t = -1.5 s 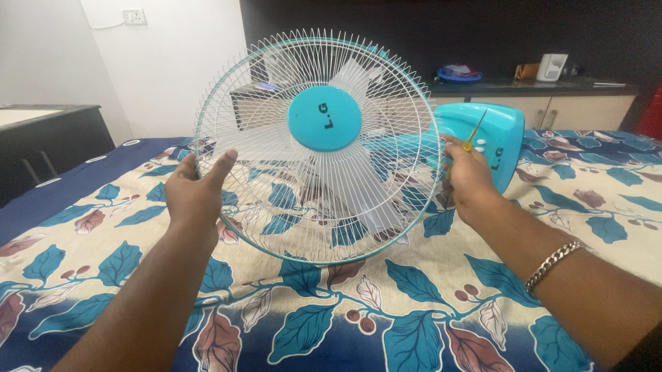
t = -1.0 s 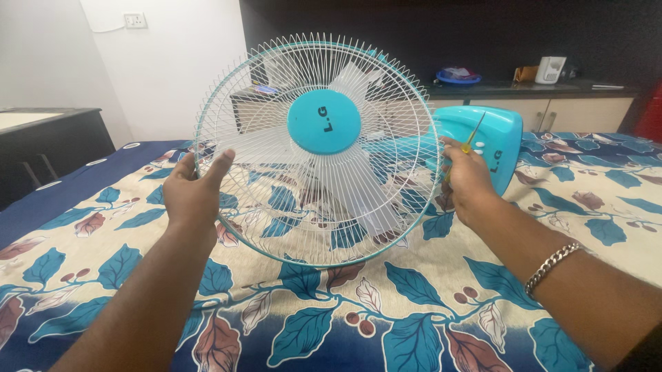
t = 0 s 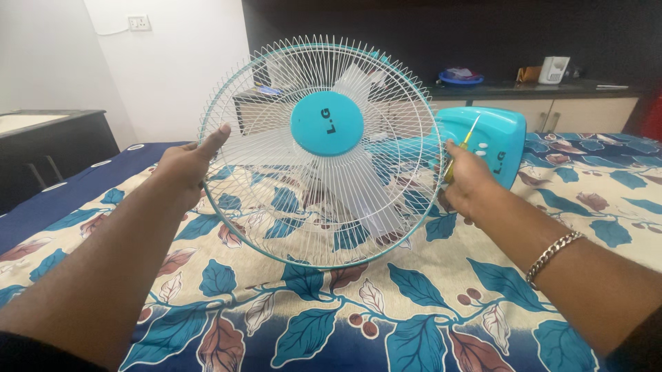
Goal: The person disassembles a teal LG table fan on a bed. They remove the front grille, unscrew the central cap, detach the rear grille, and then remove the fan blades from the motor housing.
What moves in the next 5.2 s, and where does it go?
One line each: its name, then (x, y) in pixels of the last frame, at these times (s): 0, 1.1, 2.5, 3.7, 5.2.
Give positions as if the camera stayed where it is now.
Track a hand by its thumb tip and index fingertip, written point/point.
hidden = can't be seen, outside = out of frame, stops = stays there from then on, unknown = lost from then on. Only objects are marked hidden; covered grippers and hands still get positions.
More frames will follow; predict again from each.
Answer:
white front grille with teal cap: (327, 124) (326, 123) (329, 126) (328, 132) (312, 139)
teal plastic rim ring: (322, 155) (320, 155) (324, 159) (323, 163) (322, 174)
yellow screwdriver: (461, 149) (462, 148) (467, 150) (459, 133) (471, 152)
left hand: (227, 128)/(216, 153) (224, 128)/(211, 152) (226, 131)/(217, 161) (255, 78)/(222, 108) (246, 64)/(228, 97)

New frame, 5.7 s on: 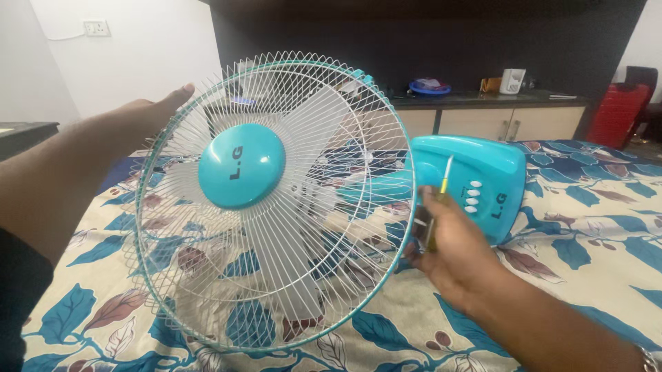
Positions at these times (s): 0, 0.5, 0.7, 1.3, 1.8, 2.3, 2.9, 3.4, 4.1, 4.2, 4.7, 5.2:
teal table fan: (333, 191) (337, 196) (338, 196) (335, 185) (333, 185) (339, 196) (380, 205) (379, 198) (352, 187) (349, 185) (332, 190) (322, 196)
white front grille with teal cap: (242, 167) (242, 170) (243, 172) (276, 170) (294, 164) (344, 164) (436, 186) (429, 171) (392, 156) (386, 151) (362, 157) (309, 175)
teal plastic rim ring: (277, 206) (277, 207) (278, 210) (295, 200) (294, 196) (297, 213) (375, 235) (373, 221) (323, 209) (319, 204) (312, 208) (281, 221)
yellow screwdriver: (441, 196) (546, 192) (531, 189) (487, 165) (480, 189) (470, 227) (515, 178) (554, 289) (406, 286) (398, 272) (456, 195) (458, 189)
left hand: (190, 88)/(187, 129) (155, 147)/(184, 173) (156, 149)/(187, 172) (158, 159)/(171, 170) (165, 165)/(154, 173) (198, 190)/(196, 225) (363, 352)/(338, 292) (243, 248)/(229, 228) (227, 205)/(224, 209) (223, 153)/(234, 175) (256, 92)/(209, 106) (181, 81)/(191, 81)
right hand: (431, 195)/(415, 199) (483, 215)/(539, 199) (473, 223)/(528, 199) (444, 194)/(493, 173) (442, 183)/(447, 193) (430, 225)/(447, 233) (479, 179)/(496, 185) (468, 356)/(528, 240) (357, 337)/(417, 265) (339, 318)/(395, 225) (418, 194)/(431, 202) (438, 191)/(430, 200)

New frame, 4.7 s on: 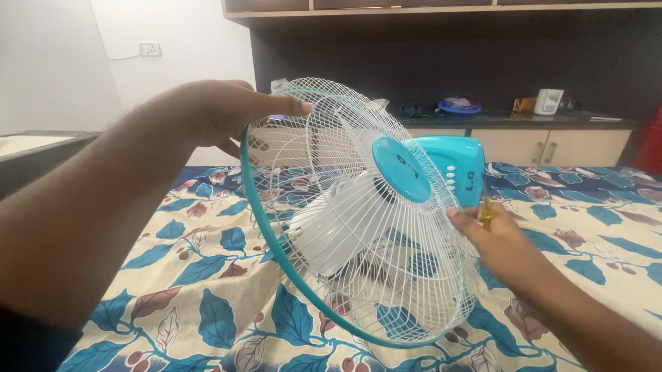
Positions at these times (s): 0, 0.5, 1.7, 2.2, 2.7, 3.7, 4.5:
teal table fan: (367, 202) (355, 207) (350, 209) (364, 207) stops
white front grille with teal cap: (400, 172) (346, 186) (332, 205) (349, 213) (349, 213) (345, 211) (343, 211)
teal plastic rim ring: (350, 217) (321, 226) (322, 236) (335, 256) (379, 271) outside outside
yellow screwdriver: (486, 210) (486, 205) (465, 161) (486, 189) (527, 225) outside (645, 241)
left hand: (308, 112)/(261, 123) (242, 102)/(245, 101) (292, 102)/(264, 101) (292, 134)/(289, 111) (319, 123)/(331, 95) (463, 165)/(456, 140) (271, 142)/(256, 113)
right hand: (450, 208)/(461, 216) (466, 206)/(458, 215) (451, 157)/(438, 167) (470, 184)/(454, 192) (531, 201)/(504, 207) outside (616, 237)/(593, 241)

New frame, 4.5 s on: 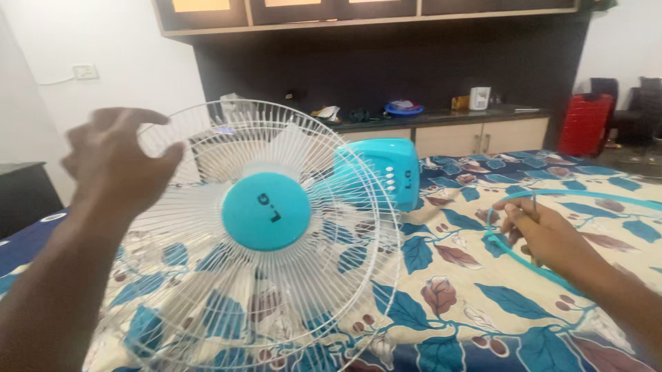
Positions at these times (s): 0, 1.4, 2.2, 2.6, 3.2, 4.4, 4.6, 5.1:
teal table fan: (295, 207) (306, 201) (325, 197) (313, 201) (319, 198) (322, 206) (322, 206) (322, 196)
white front grille with teal cap: (266, 212) (291, 209) (316, 214) (306, 207) (303, 205) (401, 161) (421, 158) (446, 139)
teal plastic rim ring: (590, 243) (553, 190) stops
yellow screwdriver: (535, 209) (448, 177) (501, 200) (444, 189) (457, 201) (616, 175) (590, 196) (545, 234)
left hand: (179, 152)/(162, 124) (120, 181)/(148, 183) (162, 169)/(171, 165) (143, 203)/(136, 193) (173, 214)/(172, 230) (326, 229)/(310, 167) (311, 213)/(297, 164) (162, 214)/(167, 217)
right hand: (512, 208)/(500, 214) (416, 182)/(427, 178) (466, 192)/(484, 178) (422, 177)/(415, 182) (434, 188)/(423, 181) (576, 145)/(517, 167) (579, 166)/(528, 178) (564, 212)/(538, 206)

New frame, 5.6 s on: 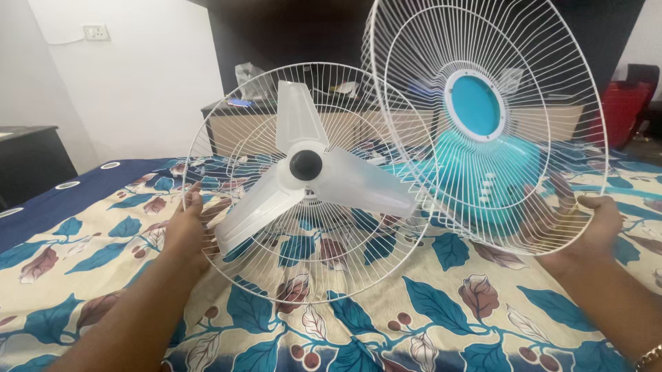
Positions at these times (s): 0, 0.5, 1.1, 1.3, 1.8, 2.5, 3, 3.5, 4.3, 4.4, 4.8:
teal table fan: (352, 181) (347, 161) (337, 166) stops
white front grille with teal cap: (476, 106) (443, 89) (383, 148) (389, 160) (392, 246) (363, 294) (362, 288) (367, 225) (364, 238) (366, 238) (375, 214)
yellow screwdriver: (559, 222) (526, 201) (508, 215) (524, 229) (572, 289) (571, 329) (562, 288) (554, 248) (553, 297) (554, 301) (543, 287)
left hand: (194, 195)/(201, 187) (198, 169)/(200, 162) (204, 172)/(205, 174) (192, 178)/(204, 187) (197, 246)/(210, 259) (211, 244)/(230, 265) (217, 237)/(228, 254) (221, 196)/(226, 187) (204, 198)/(236, 203) (198, 197)/(234, 202) (287, 230)/(296, 228)
right hand: (582, 198)/(552, 181) (547, 173)/(516, 158) (514, 182)/(484, 167) (527, 197)/(493, 180) (556, 254)/(531, 253) (515, 239)/(489, 268) (502, 263)/(500, 282) (524, 213)/(503, 214) (507, 221)/(486, 242) (511, 233)/(485, 246) (531, 240)/(505, 235)

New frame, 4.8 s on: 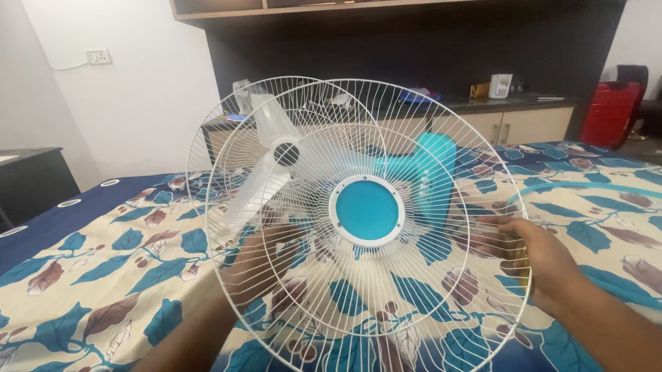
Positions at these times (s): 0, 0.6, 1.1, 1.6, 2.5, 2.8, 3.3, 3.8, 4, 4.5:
white front grille with teal cap: (367, 211) (372, 193) (361, 232) (319, 274) (324, 301) (318, 305) (328, 296) (322, 309) (322, 309) (328, 310)
yellow screwdriver: (525, 271) (522, 260) (524, 276) (467, 210) (342, 258) (347, 260) (329, 260) (323, 262) (317, 272) (309, 275)
left hand: (283, 227)/(293, 226) (321, 245)/(315, 245) (274, 208)/(287, 217) (184, 252)/(221, 254) (172, 272)/(225, 271) (158, 264)/(213, 266) (182, 275)/(205, 266) (260, 279)/(261, 253) (312, 317)/(308, 290) (309, 314)/(310, 307)
right hand: (512, 227)/(489, 224) (512, 226)/(486, 219) (507, 242)/(480, 237) (451, 211)/(467, 210) (342, 274)/(341, 252) (343, 270)/(339, 257) (332, 268)/(328, 253) (310, 255)/(334, 255) (295, 266)/(325, 258) (304, 272)/(313, 258)

